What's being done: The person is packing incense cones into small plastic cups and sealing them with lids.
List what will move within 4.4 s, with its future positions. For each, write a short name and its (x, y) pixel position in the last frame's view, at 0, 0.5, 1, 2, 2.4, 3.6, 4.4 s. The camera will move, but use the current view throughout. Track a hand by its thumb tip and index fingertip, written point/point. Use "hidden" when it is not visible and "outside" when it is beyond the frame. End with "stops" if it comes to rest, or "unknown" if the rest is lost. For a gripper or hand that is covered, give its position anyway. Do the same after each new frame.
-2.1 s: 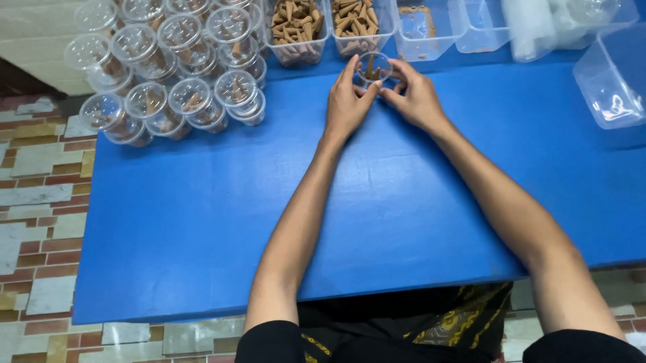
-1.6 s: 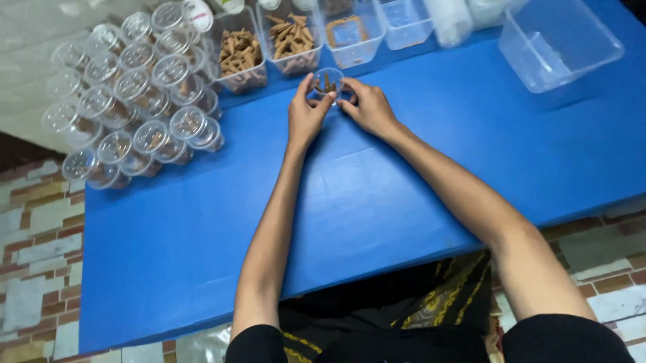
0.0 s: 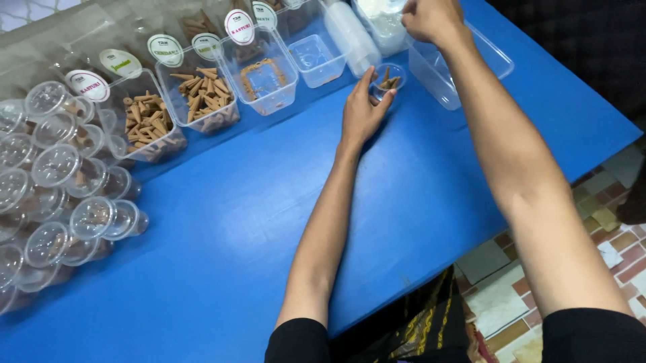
clear plastic cup with incense cones: (387, 81) (387, 83) (385, 83) (256, 141) stops
clear round plastic lid: hidden hidden hidden (256, 133) (257, 135) (266, 155) (267, 159)
left hand: (394, 92)/(369, 69) (393, 94)/(371, 70) (392, 92)/(368, 71) (266, 154)/(235, 132) (261, 151)/(231, 129) (258, 153)/(259, 148) (258, 153)/(255, 157)

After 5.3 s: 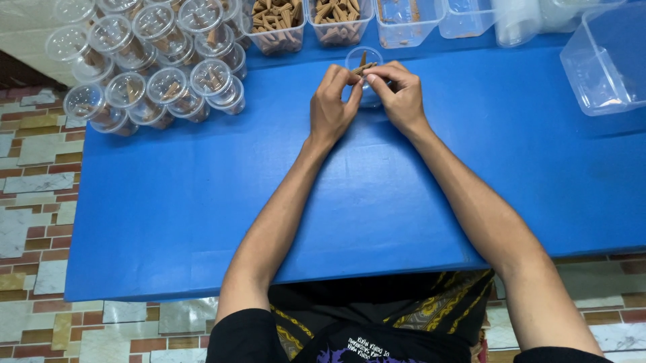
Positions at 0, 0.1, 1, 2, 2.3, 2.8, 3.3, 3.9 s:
clear plastic cup with incense cones: (363, 65) (363, 65) (363, 65) (363, 65) (363, 65) (366, 68) (373, 75) (371, 75)
clear round plastic lid: (367, 90) (366, 88) (364, 88) (368, 88) (365, 87) (414, 62) (415, 63) (377, 70)
left hand: (361, 83)/(357, 84) (358, 81)/(355, 81) (353, 77)/(350, 82) (355, 79)/(352, 84) (353, 78)/(349, 82) (362, 88)/(357, 68) (369, 92)/(364, 74) (369, 94)/(353, 49)
right hand: (368, 78)/(364, 72) (371, 76)/(366, 70) (372, 75)/(367, 71) (377, 72)/(372, 66) (372, 80)/(369, 66) (419, 52)/(419, 36) (425, 52)/(428, 36) (385, 68)/(379, 54)

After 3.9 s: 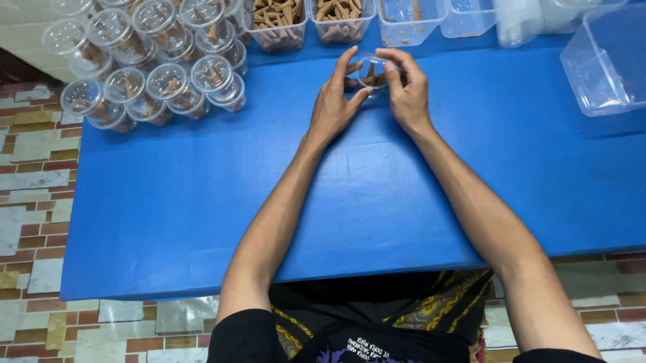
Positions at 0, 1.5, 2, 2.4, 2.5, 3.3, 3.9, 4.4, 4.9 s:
clear round plastic lid: (378, 69) (365, 64) (366, 65) (368, 62) (367, 61) (369, 64) (368, 64) (365, 71) (365, 73)
left hand: (369, 93)/(354, 47) (366, 83)/(352, 62) (365, 80)/(353, 62) (364, 80)/(354, 59) (363, 81)/(353, 58) (367, 83)/(356, 61) (360, 86)/(357, 57) (357, 84)/(352, 59) (355, 87)/(353, 54)
right hand: (386, 66)/(379, 52) (374, 78)/(369, 61) (381, 76)/(380, 56) (381, 74)/(381, 65) (380, 77)/(381, 67) (378, 74)/(379, 74) (374, 78)/(380, 64) (384, 70)/(376, 64) (383, 72)/(379, 59)

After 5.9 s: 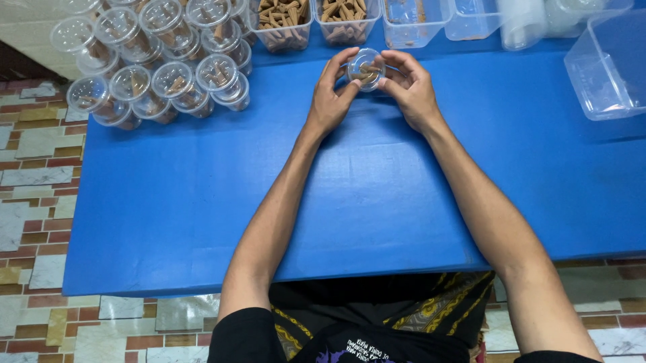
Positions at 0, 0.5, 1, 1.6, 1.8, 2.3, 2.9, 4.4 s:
clear plastic cup with incense cones: (366, 72) (365, 70) (366, 74) (364, 83) (363, 84) (361, 82) (359, 79) (358, 87)
clear round plastic lid: (366, 68) (365, 66) (366, 71) (367, 78) (367, 77) (362, 77) (360, 74) (360, 81)
left hand: (356, 86)/(355, 49) (362, 91)/(355, 48) (359, 95)/(356, 51) (359, 94)/(363, 56) (377, 108)/(364, 54) (370, 103)/(361, 57) (370, 97)/(358, 51) (355, 85)/(360, 63)
right hand: (381, 86)/(384, 53) (375, 90)/(379, 55) (382, 79)/(381, 58) (384, 73)/(382, 60) (385, 73)/(383, 60) (379, 80)/(377, 65) (375, 86)/(374, 64) (372, 88)/(374, 77)

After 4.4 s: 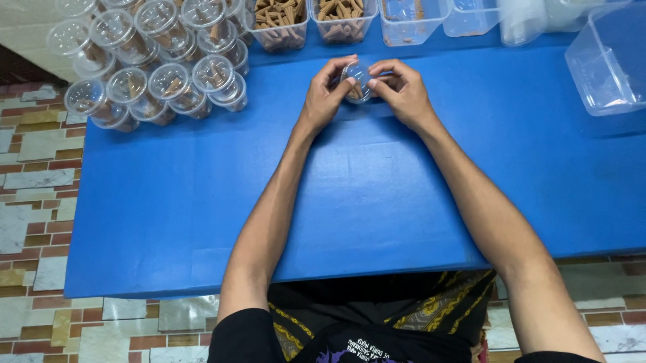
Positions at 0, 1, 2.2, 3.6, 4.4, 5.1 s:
clear plastic cup with incense cones: (355, 85) (358, 75) (357, 74) (355, 73) (351, 68) (199, 62)
clear round plastic lid: (357, 79) (358, 66) (357, 66) (355, 65) (350, 61) (191, 56)
left hand: (352, 82)/(357, 61) (347, 88)/(348, 54) (349, 77)/(345, 51) (349, 78)/(343, 59) (351, 83)/(339, 56) (220, 70)/(191, 48)
right hand: (370, 85)/(371, 74) (372, 83)/(369, 63) (371, 77)/(369, 57) (369, 78)/(367, 59) (363, 80)/(365, 56) (236, 65)/(223, 40)

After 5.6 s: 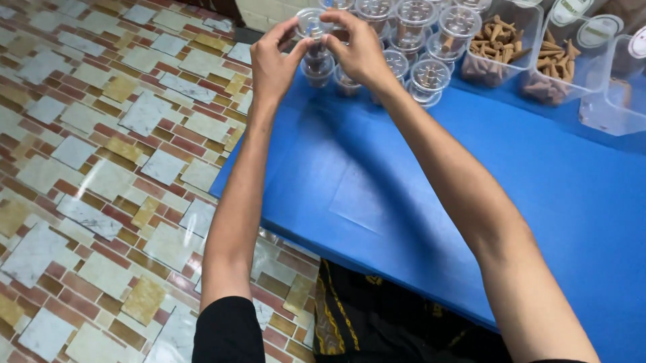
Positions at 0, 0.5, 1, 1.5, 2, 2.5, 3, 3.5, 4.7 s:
empty clear plastic cup: hidden hidden hidden hidden outside outside outside (621, 146) (524, 112)
left hand: (313, 43)/(298, 18) (313, 43)/(298, 15) (375, 71)/(367, 65) (615, 187)/(634, 170) outside outside outside (609, 170)/(634, 128) (523, 125)/(518, 89)
right hand: (326, 40)/(321, 16) (327, 39)/(328, 16) (426, 80)/(425, 67) outside outside outside outside outside (555, 70)/(558, 64)

